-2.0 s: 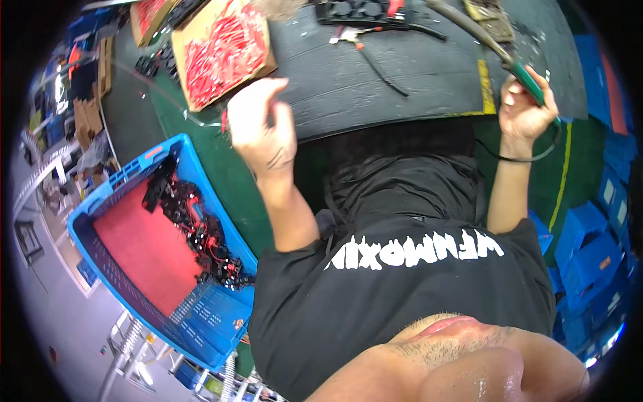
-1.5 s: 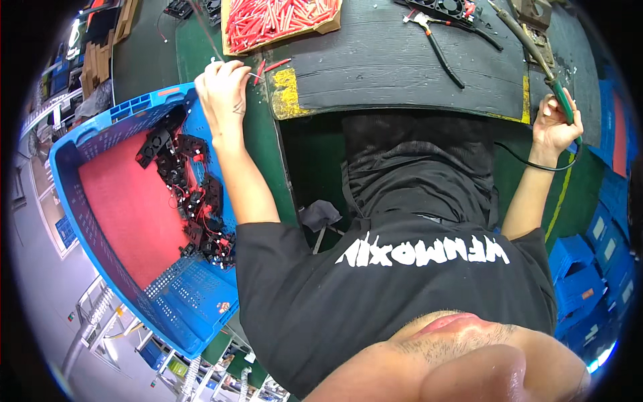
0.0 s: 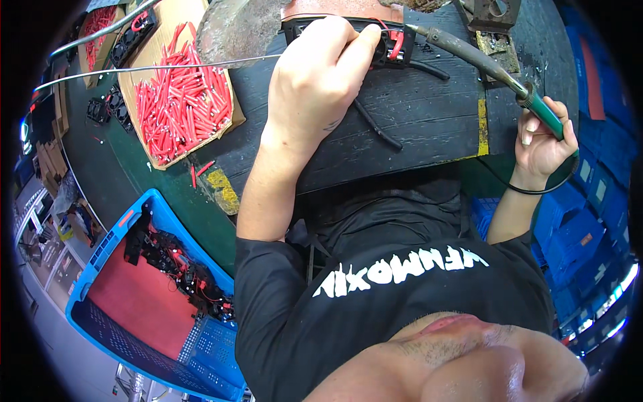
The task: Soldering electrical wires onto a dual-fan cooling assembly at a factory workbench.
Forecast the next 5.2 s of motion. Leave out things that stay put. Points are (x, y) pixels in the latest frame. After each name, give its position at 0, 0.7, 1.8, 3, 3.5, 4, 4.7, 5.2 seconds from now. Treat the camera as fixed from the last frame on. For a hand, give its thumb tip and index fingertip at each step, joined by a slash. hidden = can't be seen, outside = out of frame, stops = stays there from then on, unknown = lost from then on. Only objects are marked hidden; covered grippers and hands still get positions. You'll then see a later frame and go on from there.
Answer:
green-handled soldering iron: (507, 80) hidden (509, 76) (506, 71) (506, 71) (507, 75) (508, 81) (514, 98)
long silver solder wire: (206, 65) (206, 64) (210, 67) (216, 63) (215, 64) (210, 71) (174, 131) (180, 136)
left hand: (363, 51)/(371, 33) (364, 57)/(367, 40) (367, 56)/(367, 39) (379, 52)/(373, 48) (379, 47)/(376, 40) (384, 41)/(379, 19) (319, 88)/(323, 72) (372, 63)/(389, 22)

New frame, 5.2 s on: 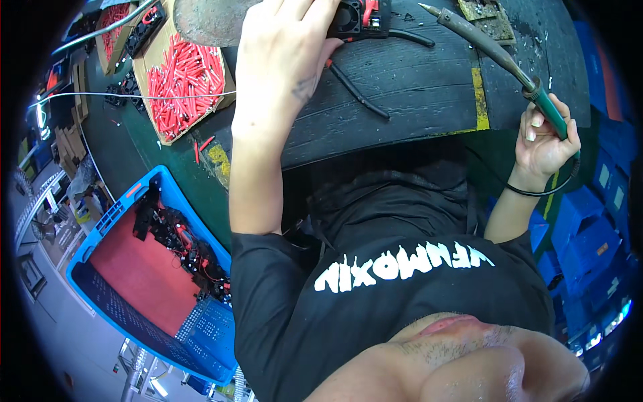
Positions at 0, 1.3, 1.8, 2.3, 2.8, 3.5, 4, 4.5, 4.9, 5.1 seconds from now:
green-handled soldering iron: (515, 70) (569, 107) (574, 101) (580, 107) (579, 109) (572, 116) (586, 114) (558, 107) (550, 117) (534, 103)
black dual-fan assembly: (342, 17) (183, 142) (165, 144) (172, 137) (177, 132) (178, 131) (167, 133) (102, 113) hidden hidden
left hand: (342, 30)/outside (195, 161)/(158, 140) (170, 152)/(144, 145) (176, 143)/(152, 136) (182, 136)/(157, 130) (184, 135)/(160, 129) (177, 141)/(154, 142) (143, 62)/(131, 64) outside (164, 14)/(144, 10)
right hand: (572, 122)/(550, 90) (604, 169)/(590, 131) (615, 162)/(597, 125) (611, 164)/(610, 133) (602, 175)/(602, 156) (586, 211)/(595, 205) (602, 204)/(606, 190) (599, 173)/(584, 140) (591, 181)/(578, 144) (586, 164)/(567, 128)

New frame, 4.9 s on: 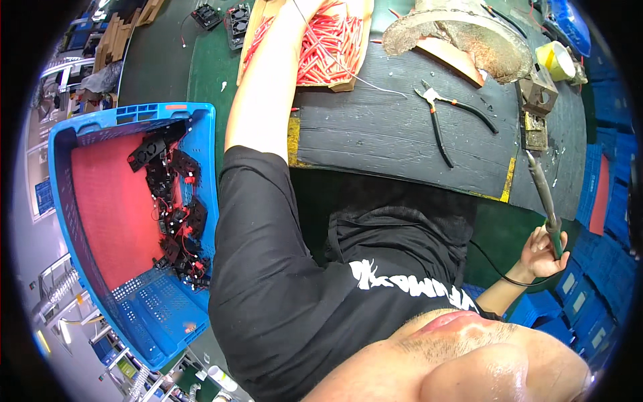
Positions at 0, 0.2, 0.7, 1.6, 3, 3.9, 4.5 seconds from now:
green-handled soldering iron: (548, 206) (540, 194) (513, 146) (514, 149) (510, 134) (515, 142) (521, 154)
black dual-fan assembly: (185, 164) (185, 164) (185, 164) (185, 164) (183, 153) (316, 104) (400, 120)
left hand: outside outside (176, 149)/(175, 140) outside (201, 149)/(177, 157) (304, 109)/(307, 89) (400, 106)/(393, 64)
right hand: (567, 255)/(564, 226) (566, 241)/(559, 213) (556, 190)/(539, 168) (551, 185)/(534, 165) (551, 178)/(532, 156) (553, 184)/(537, 163) (552, 198)/(541, 177)

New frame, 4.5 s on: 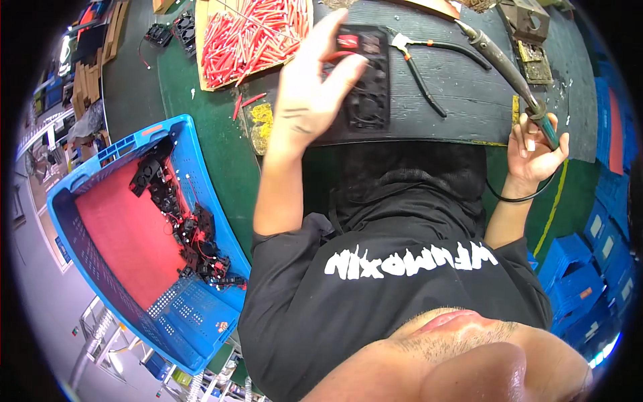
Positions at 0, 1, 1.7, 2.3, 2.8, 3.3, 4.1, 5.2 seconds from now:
green-handled soldering iron: (521, 88) (535, 101) (548, 105) (552, 117) (554, 114) (554, 110) (573, 137) (546, 114)
long silver solder wire: (251, 20) (251, 20) (251, 20) (254, 28) (281, 15) (193, 103) (130, 310) (265, 120)
black dual-fan assembly: (364, 78) (415, 90) (426, 27) (419, 31) stops
left hand: (359, 64)/(337, 20) (398, 117)/(405, 58) (426, 32)/outside (351, 50)/(358, 35) (399, 84)/(412, 78) (331, 195)/(332, 191) (161, 264)/(145, 246) (409, 64)/(434, 47)
right hand: (567, 136)/(549, 113) (576, 154)/(562, 126) (584, 165)/(570, 134) (591, 172)/(580, 142) (592, 173)/(583, 143) (590, 163)/(579, 141) (599, 204)/(593, 175) (588, 161)/(576, 135)

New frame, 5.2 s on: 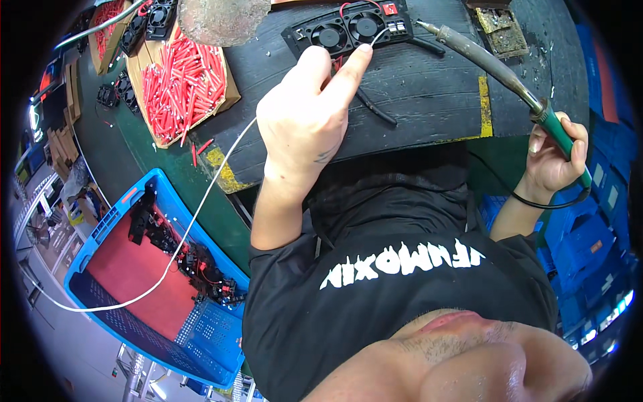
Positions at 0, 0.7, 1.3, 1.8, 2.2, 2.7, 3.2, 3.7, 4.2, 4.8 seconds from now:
green-handled soldering iron: (524, 94) (516, 92) (510, 87) (503, 85) (504, 85) (504, 84) (507, 84) (510, 88) (525, 86) (518, 95)
long silver solder wire: (189, 229) (195, 233) (201, 231) (202, 231) (202, 231) (199, 233) (191, 235) (191, 230) (193, 219) (198, 206)
left hand: (339, 79)/(364, 51) (356, 67)/(378, 44) (370, 70)/(385, 47) unknown
right hand: (580, 149)/(564, 119) (573, 140)/(553, 112) (568, 133)/(546, 106) (563, 128)/(541, 101) (562, 126)/(539, 99) (561, 123)/(537, 97) (567, 123)/(542, 96) (575, 135)/(549, 104) (583, 145)/(564, 113) (577, 141)/(555, 114)

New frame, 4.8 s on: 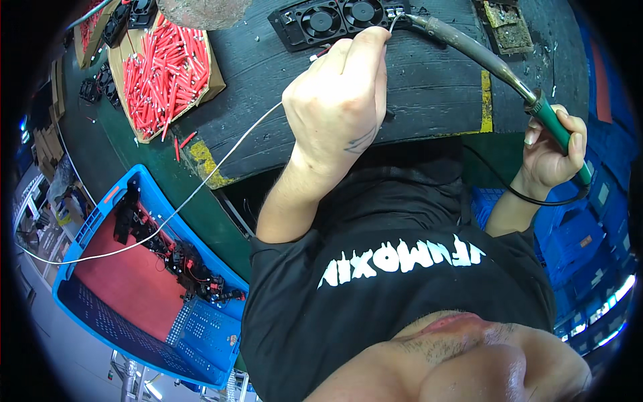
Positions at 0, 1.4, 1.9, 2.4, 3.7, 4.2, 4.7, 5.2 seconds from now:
green-handled soldering iron: (521, 90) (518, 85) (532, 83) (537, 80) (514, 92) (511, 92) (518, 91) (520, 91)
long silver solder wire: (178, 211) (154, 235) (130, 265) (146, 204) stops
short red wire: hidden hidden hidden hidden (366, 27) (379, 26) (355, 49) (354, 56)
left hand: (379, 49)/(380, 36) (243, 129)/(235, 118) (171, 199)/(166, 193) (190, 79)/(177, 74) (336, 30)/(334, 17) (360, 36)/(354, 25) (339, 47)/(328, 26) (342, 62)/(335, 44)
right hand: (579, 141)/(559, 113) (577, 140)/(557, 109) (584, 142)/(566, 115) (585, 139)/(566, 110) (569, 146)/(550, 114) (566, 146)/(546, 113) (572, 150)/(554, 118) (573, 150)/(554, 117)

